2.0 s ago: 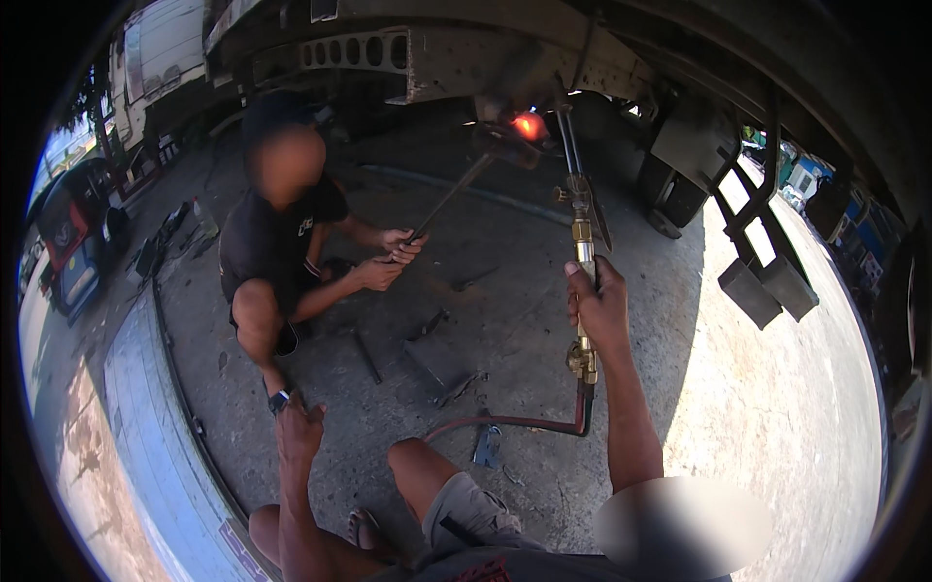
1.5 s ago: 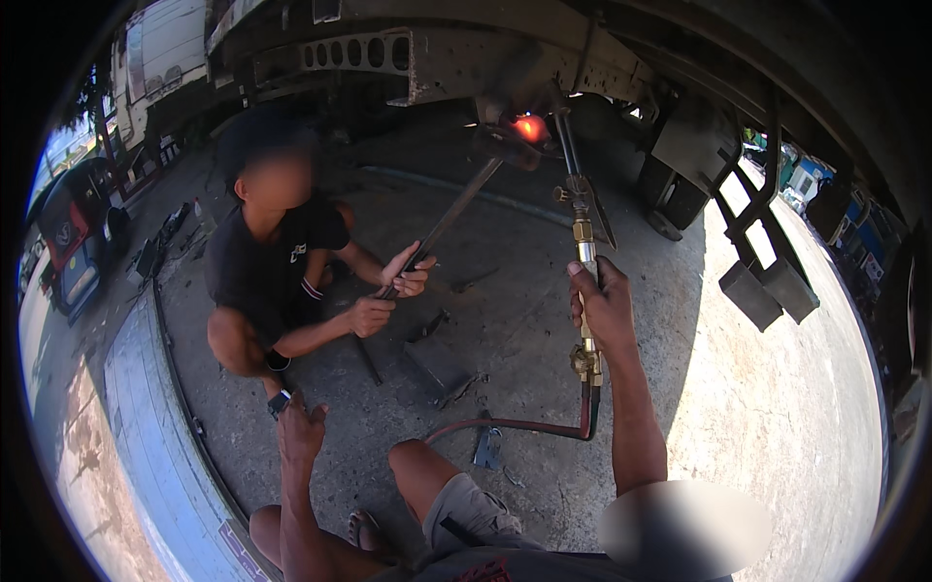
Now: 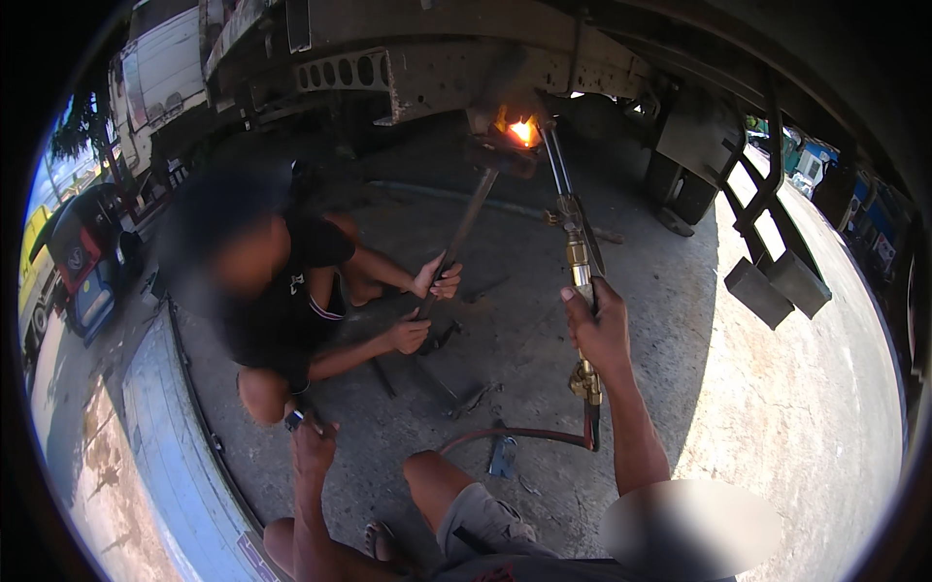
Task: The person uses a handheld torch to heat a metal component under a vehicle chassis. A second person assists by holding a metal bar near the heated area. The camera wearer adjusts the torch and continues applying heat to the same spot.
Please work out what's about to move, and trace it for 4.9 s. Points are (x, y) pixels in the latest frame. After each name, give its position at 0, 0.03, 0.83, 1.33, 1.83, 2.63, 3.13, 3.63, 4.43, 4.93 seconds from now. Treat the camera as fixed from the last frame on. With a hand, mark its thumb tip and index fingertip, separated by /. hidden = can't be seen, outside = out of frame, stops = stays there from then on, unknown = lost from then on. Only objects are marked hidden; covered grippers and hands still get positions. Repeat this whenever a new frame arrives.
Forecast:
brass gas cutting torch: (578, 255) (578, 254) (584, 263) (589, 264) (588, 265) (588, 266) (585, 264) (587, 269) (579, 281) (575, 283)
left hand: (333, 426)/(316, 416) (333, 426)/(316, 418) (325, 431)/(307, 434) (330, 433)/(313, 433) (330, 435)/(311, 436) (334, 435)/(314, 435) (333, 436)/(315, 433) (332, 437)/(313, 437) (336, 437)/(316, 431) (335, 434)/(317, 425)
right hand: (564, 290)/(573, 302) (564, 290)/(574, 302) (570, 297)/(579, 306) (573, 301)/(582, 309) (572, 301)/(579, 310) (571, 301)/(578, 309) (569, 301)/(577, 308) (570, 308)/(579, 315) (566, 319)/(571, 324) (561, 320)/(566, 326)

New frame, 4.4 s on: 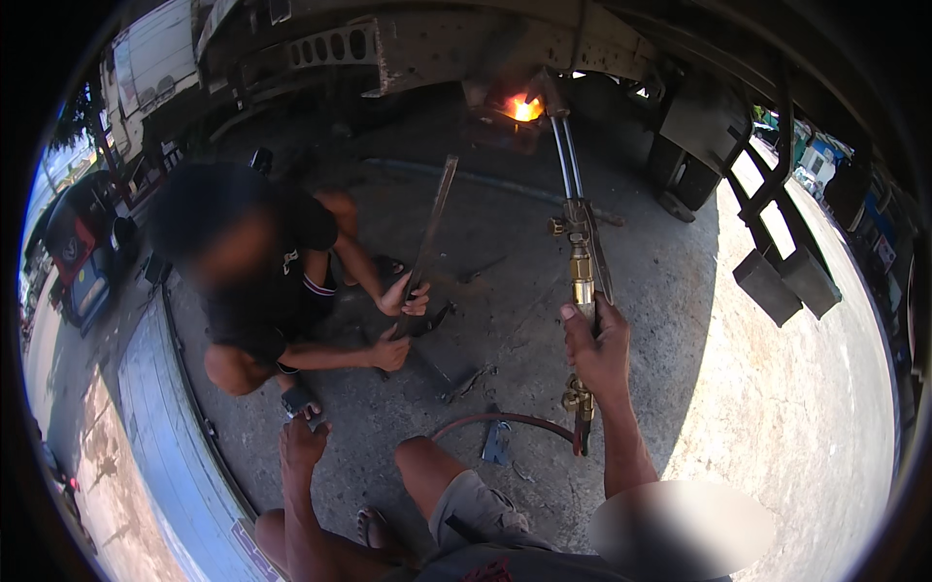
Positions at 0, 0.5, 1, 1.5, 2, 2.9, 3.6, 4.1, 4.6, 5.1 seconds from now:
brass gas cutting torch: (581, 268) (577, 270) (567, 266) (554, 256) (546, 260) (557, 272) (563, 272) (585, 290) (616, 364) (606, 404)
white cigarette: hidden hidden hidden hidden hidden hidden hidden hidden (532, 371) (577, 441)
left hand: (327, 427)/(306, 421) (326, 424)/(307, 415) (333, 430)/(313, 424) (419, 448)/(407, 434) (493, 380)/(496, 373) (521, 369)/(526, 381) (528, 370)/(531, 383) (530, 386)/(536, 389) (563, 399)/(551, 395) (590, 470)/(579, 463)
right hand: (566, 307)/(572, 313) (561, 308)/(567, 316) (551, 305)/(556, 310) (535, 297)/(539, 304) (522, 298)/(524, 307) (536, 305)/(537, 315) (544, 306)/(541, 315) (566, 321)/(559, 326) (604, 377)/(588, 385) (600, 410)/(587, 420)

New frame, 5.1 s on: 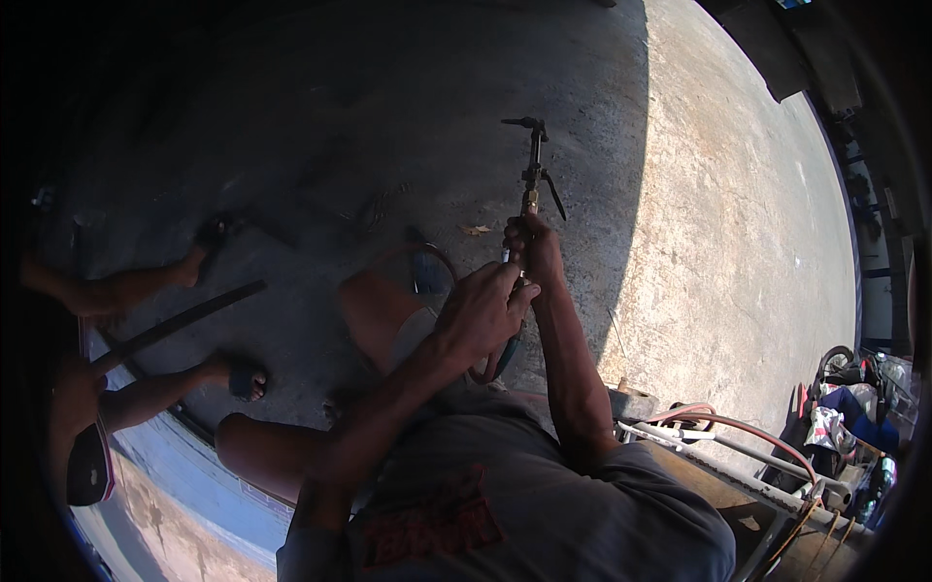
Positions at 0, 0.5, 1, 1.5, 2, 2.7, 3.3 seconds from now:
brass gas cutting torch: (530, 201) (552, 247) (574, 293) (556, 253) stops
dark-handled hammer: (272, 234) (272, 234) (272, 234) (272, 234) (272, 234) (300, 289) (298, 294)
white cigarette: (505, 256) (520, 257) (259, 302) (276, 362) (277, 396) (237, 325) hidden
left hand: (533, 293)/(516, 284) (531, 304)/(518, 263) (299, 333)/(275, 299) (302, 390)/(275, 367) (299, 422)/(285, 411) (277, 351)/(242, 329) unknown
right hand: (529, 208)/(515, 223) (548, 256)/(552, 268) (566, 321)/(569, 327) (347, 259)/(355, 248) (300, 238)/(293, 226) (313, 296)/(320, 300) (312, 300)/(320, 306)

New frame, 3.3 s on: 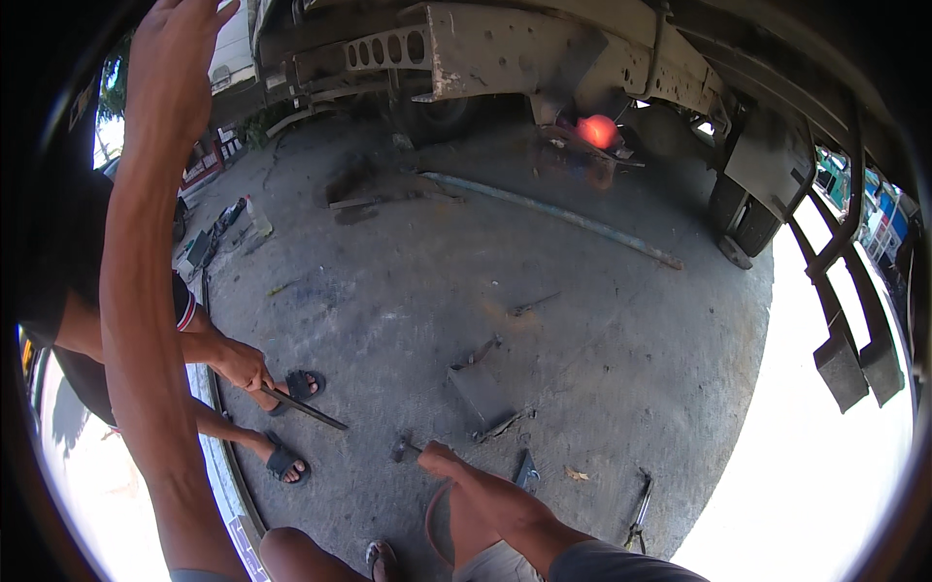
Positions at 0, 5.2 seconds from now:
dark-handled hammer: (414, 451) (773, 59)
right hand: (418, 460)/(421, 468) (759, 77)/(753, 117)

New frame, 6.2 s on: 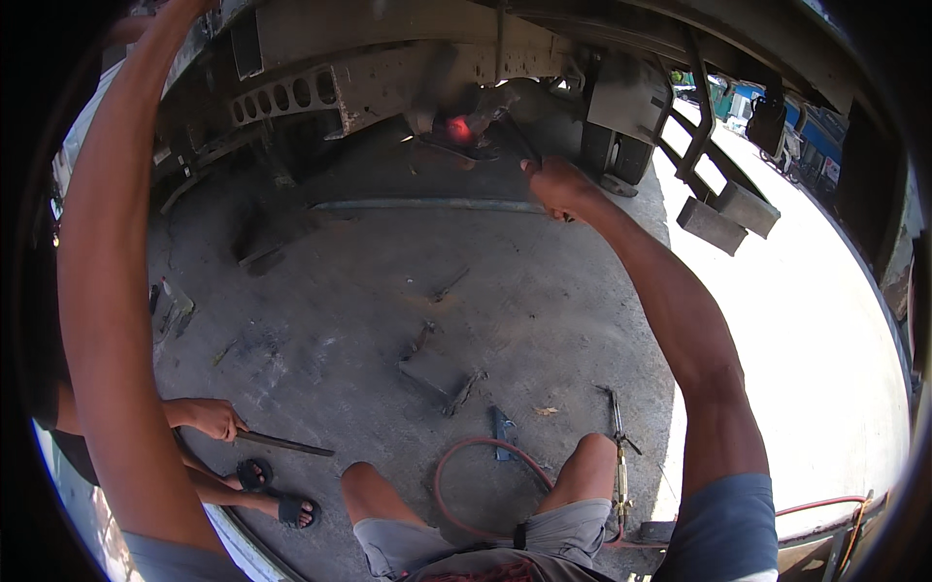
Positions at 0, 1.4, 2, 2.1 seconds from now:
dark-handled hammer: (520, 140) (429, 131) (534, 116) (555, 107)
right hand: (532, 134)/(550, 151) (507, 156)/(526, 165) (546, 140)/(556, 162) (560, 128)/(567, 153)

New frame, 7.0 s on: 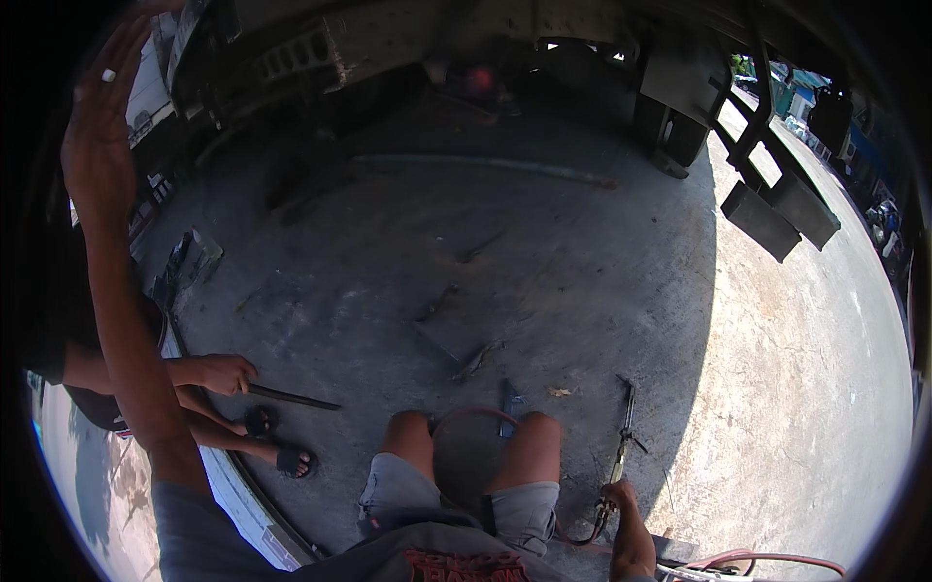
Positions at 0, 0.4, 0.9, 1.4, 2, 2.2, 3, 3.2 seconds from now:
brass gas cutting torch: (620, 455) (621, 448) (617, 448) (536, 383) (351, 381) (319, 388) (366, 400) (370, 397)
white cigarette: hidden hidden hidden hidden hidden (273, 295) (389, 359) (393, 361)
right hand: (602, 489)/(605, 487) (626, 474)/(609, 474) (604, 483)/(605, 488) (543, 500)/(548, 485) (415, 527)/(409, 483) (405, 536)/(394, 481) (415, 536)/(410, 500) (412, 532)/(409, 505)

